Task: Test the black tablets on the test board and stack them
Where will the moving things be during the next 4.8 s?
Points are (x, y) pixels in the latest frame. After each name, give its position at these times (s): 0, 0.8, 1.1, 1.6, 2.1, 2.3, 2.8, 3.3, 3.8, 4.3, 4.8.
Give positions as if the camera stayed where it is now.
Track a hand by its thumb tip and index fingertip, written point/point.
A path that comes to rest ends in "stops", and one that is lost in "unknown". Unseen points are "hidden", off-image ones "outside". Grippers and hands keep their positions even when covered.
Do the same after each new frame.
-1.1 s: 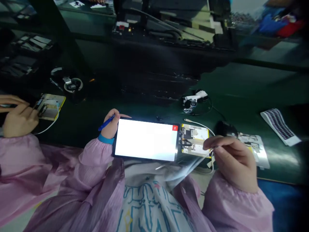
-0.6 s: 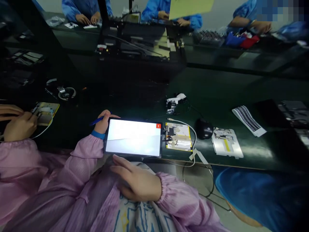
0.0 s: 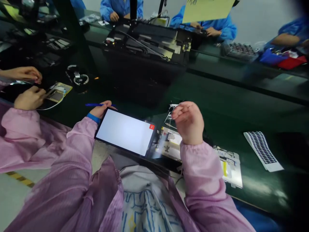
left hand: (106, 105)/(107, 107) (107, 103)/(108, 107) (110, 103)/(108, 107) (110, 102)/(108, 107) (107, 96)/(107, 107) (107, 98)/(108, 107) (109, 98)/(108, 106) (109, 99)/(108, 106) (111, 98)/(109, 106) stops
right hand: (189, 106)/(182, 106) (136, 164)/(135, 151) (97, 178)/(93, 158) (116, 138)/(114, 124) (143, 143)/(139, 135) (147, 144)/(151, 128) (146, 148)/(150, 129) (145, 149)/(149, 130) (145, 151)/(148, 130) (133, 153)/(129, 141) (126, 151)/(121, 144)

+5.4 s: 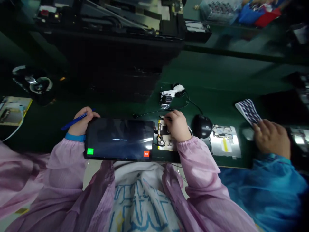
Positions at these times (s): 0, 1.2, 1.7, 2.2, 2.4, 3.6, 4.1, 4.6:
black tablet: (120, 139) (121, 138) (122, 138) (122, 141) (121, 142) (123, 148) (120, 145) (119, 144)
blue pen: (75, 121) (81, 119) (80, 120) (78, 123) (79, 122) (78, 127) (76, 124) (77, 122)
white cable: (190, 131) (192, 138) (191, 137) (189, 138) (189, 137) (187, 140) (181, 138) hidden
thin black cable: (162, 111) (162, 111) (162, 111) (162, 111) (162, 111) (162, 111) (162, 111) (171, 111)
left hand: (95, 112)/(90, 116) (96, 115)/(91, 113) (93, 114)/(92, 114) (91, 117)/(91, 117) (91, 117)/(91, 118) (91, 123)/(91, 122) (90, 120)/(90, 119) (90, 118)/(90, 117)
right hand: (166, 117)/(165, 117) (160, 140)/(156, 139) (156, 141)/(155, 140) (155, 144)/(153, 143) (154, 143)/(152, 145) (153, 147)/(152, 149) (154, 148)/(150, 146) (145, 116)/(141, 110)

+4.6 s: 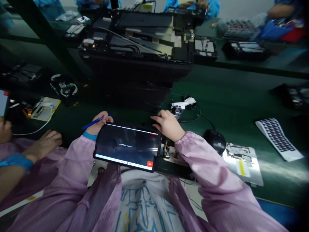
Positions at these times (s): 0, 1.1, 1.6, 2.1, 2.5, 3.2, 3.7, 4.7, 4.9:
thin black cable: (181, 121) (181, 127) (180, 127) (180, 128) (180, 126) (180, 127) (179, 126) (176, 122) (176, 122)
left hand: (105, 120)/(105, 119) (107, 117)/(106, 117) (107, 118)/(106, 118) (108, 119)/(106, 119) (111, 118)/(107, 119) (107, 119)/(107, 121) stops
right hand: (154, 123)/(151, 117) (161, 153)/(162, 150) (161, 153)/(162, 152) (160, 154)/(159, 154) (159, 152)/(158, 154) (158, 156)/(158, 154) (166, 148)/(164, 148) (132, 173)/(131, 156) (141, 172)/(137, 161)

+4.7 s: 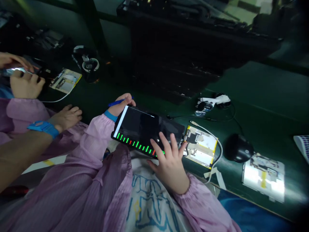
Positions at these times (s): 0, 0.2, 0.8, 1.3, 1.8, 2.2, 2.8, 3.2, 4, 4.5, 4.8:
black tablet: (148, 133) (148, 134) (147, 134) (147, 131) (151, 125) (151, 126) (149, 132) (148, 133) (147, 132) (146, 129) (147, 129)
blue pen: (117, 102) (116, 103) (117, 103) (116, 102) (125, 96) (119, 98) stops
left hand: (130, 98)/(129, 103) (130, 97)/(129, 103) (130, 97)/(129, 103) (130, 95)/(127, 100) (130, 87)/(129, 100) (129, 89)/(128, 100) (130, 93)/(128, 101) (129, 93)/(128, 101) (129, 93)/(128, 100) stops
right hand: (147, 158)/(149, 142) (155, 158)/(154, 148) (155, 161)/(161, 143) (193, 133)/(197, 125) (193, 130)/(196, 124) (193, 130)/(194, 126) (194, 132)/(194, 130) (194, 133)/(194, 131) (183, 145)/(196, 129) (202, 142)/(218, 131) (195, 139)/(204, 129)

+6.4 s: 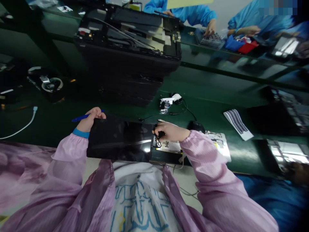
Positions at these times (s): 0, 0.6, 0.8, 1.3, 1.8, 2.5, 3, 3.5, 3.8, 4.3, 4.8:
black tablet: (121, 140) (120, 139) (121, 139) (121, 139) (121, 139) (121, 139) (115, 140) (123, 144) (126, 139) (129, 137) (130, 133)
blue pen: (83, 117) (83, 116) (84, 116) (84, 117) (85, 117) (86, 117) (47, 136) (55, 160) (79, 147) (99, 141) (105, 144)
right hand: (160, 140)/(158, 137) (163, 139)/(161, 137) (163, 138)/(159, 137) (164, 139)/(160, 138) (164, 138)/(161, 138) (164, 142)/(160, 138) (159, 145)/(159, 140) (153, 151)/(154, 145) (153, 144)/(148, 144) (148, 144)/(150, 132) (139, 157)/(135, 142)

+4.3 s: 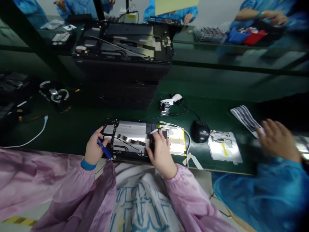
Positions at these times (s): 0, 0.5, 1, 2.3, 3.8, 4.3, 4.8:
black tablet: (130, 140) (129, 137) (131, 136) (128, 135) (201, 82) (169, 62) hidden
black tablet: (124, 42) (124, 42) (124, 42) (124, 42) (124, 42) (124, 42) (111, 43)
blue pen: (102, 146) (106, 148) (113, 152) (127, 151) (113, 134) (92, 124) (36, 89)
right hand: (149, 147)/(150, 135) (138, 160)/(134, 146) (156, 155)/(154, 166) (146, 148)/(143, 145) (220, 83)/(224, 80) (185, 45)/(181, 45) (169, 71)/(166, 53)

